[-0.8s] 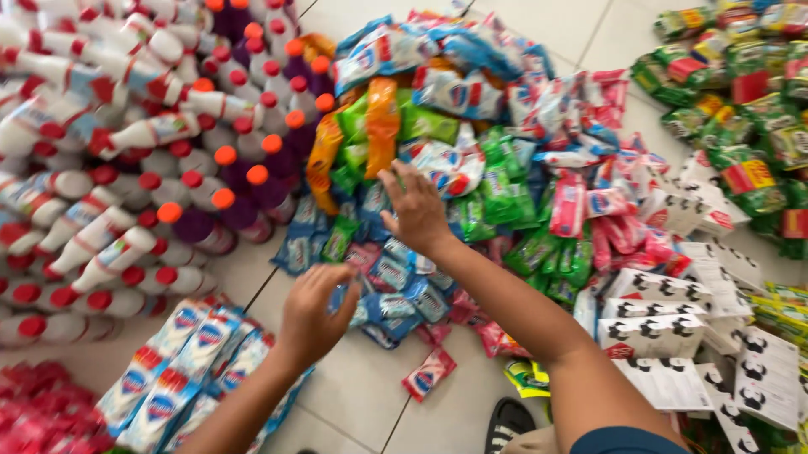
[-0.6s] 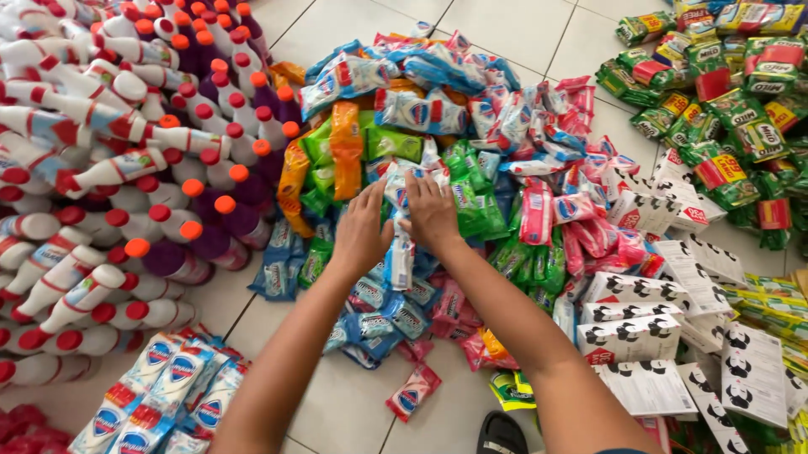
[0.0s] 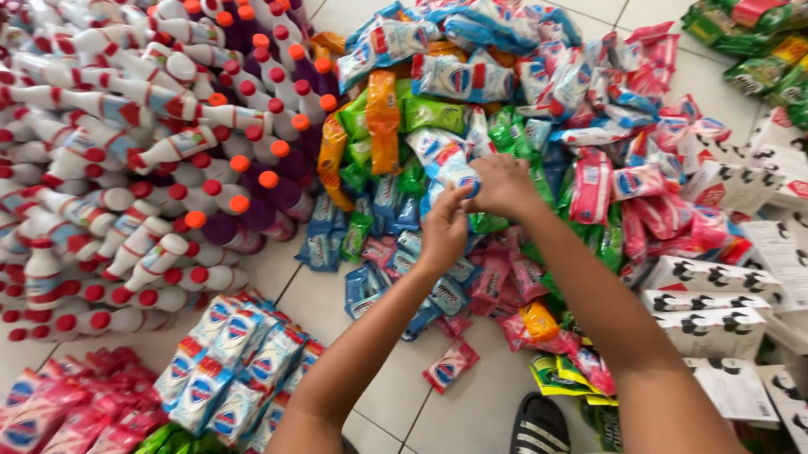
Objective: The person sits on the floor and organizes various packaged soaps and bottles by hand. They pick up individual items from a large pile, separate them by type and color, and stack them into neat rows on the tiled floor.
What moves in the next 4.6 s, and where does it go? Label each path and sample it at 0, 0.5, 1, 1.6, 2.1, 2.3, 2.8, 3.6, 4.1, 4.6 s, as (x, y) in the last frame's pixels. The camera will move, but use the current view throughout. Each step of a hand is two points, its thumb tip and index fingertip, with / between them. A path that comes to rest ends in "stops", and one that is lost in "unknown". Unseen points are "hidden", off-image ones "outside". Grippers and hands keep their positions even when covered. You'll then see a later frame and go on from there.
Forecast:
long strip of blue-white Safeguard soap packs: (443, 165) (510, 138) (450, 223) (424, 242) (418, 262) (428, 265) (431, 260) (265, 206) (347, 230) (377, 230)
left hand: (458, 209)/(464, 187) (438, 182)/(450, 166) (434, 263)/(482, 237) (377, 243)/(341, 202) (397, 302)/(411, 195) (439, 328)/(459, 231) (456, 326)/(469, 245) (213, 222)/(235, 181) (337, 226)/(311, 192) (418, 250)/(379, 210)
right hand: (462, 207)/(472, 162) (512, 159)/(515, 126) (461, 257)/(453, 180) (475, 234)/(452, 179) (462, 233)/(457, 191) (438, 239)/(454, 203) (466, 225)/(466, 212) (428, 290)/(417, 279) (451, 196)/(447, 173) (401, 206)/(402, 192)

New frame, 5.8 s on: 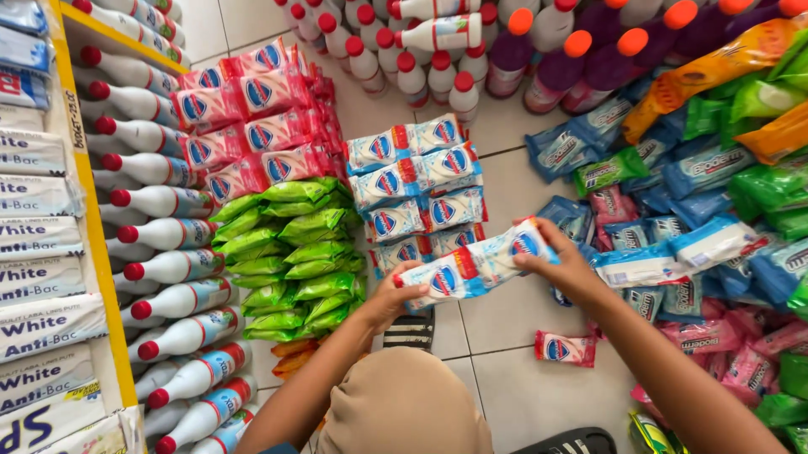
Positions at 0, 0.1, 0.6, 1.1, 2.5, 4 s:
long strip of blue-white Safeguard soap packs: (470, 267) (451, 271) (430, 257) (433, 250) (424, 253) (424, 253)
short strip of blue-white Safeguard soap packs: (675, 256) (675, 256) (675, 256) (675, 256) (675, 256) (426, 135)
left hand: (426, 287)/(425, 266) (411, 287)/(406, 270) (397, 268)/(378, 253) (418, 271)/(394, 243) (481, 300)/(476, 257) (372, 147)/(374, 146)
right hand: (517, 258)/(520, 226) (493, 264)/(493, 234) (469, 257)/(485, 228) (464, 252)/(493, 217) (557, 283)/(557, 233) (478, 119)/(482, 106)

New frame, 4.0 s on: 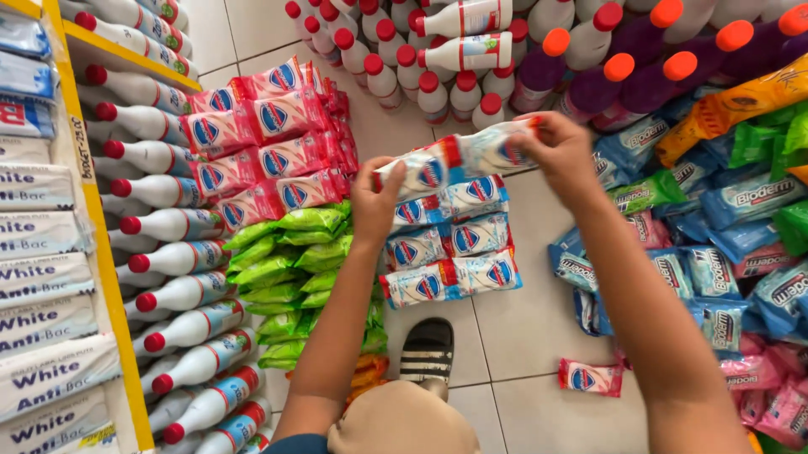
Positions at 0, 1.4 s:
short strip of blue-white Safeguard soap packs: (457, 156) (442, 162)
right hand: (515, 140)/(518, 126) (478, 154)/(486, 126)

